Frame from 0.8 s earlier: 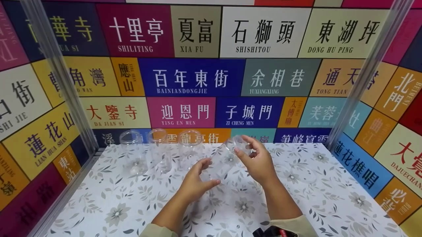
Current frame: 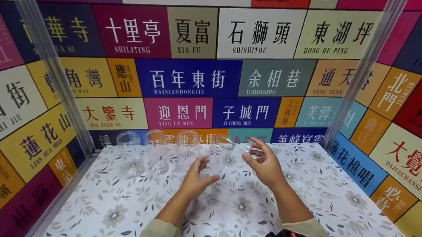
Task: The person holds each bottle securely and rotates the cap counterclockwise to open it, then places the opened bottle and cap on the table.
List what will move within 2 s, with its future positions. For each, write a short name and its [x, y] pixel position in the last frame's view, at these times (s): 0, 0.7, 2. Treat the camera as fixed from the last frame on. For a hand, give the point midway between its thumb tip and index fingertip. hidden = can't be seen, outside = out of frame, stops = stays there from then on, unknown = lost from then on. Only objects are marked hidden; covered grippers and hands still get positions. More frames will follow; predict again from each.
clear plastic bottle: [217, 163] [220, 153] [218, 151]
clear plastic cap: [253, 149] [268, 165] [284, 183]
left hand: [218, 163] [221, 156] [221, 154]
right hand: [251, 143] [268, 160] [292, 180]

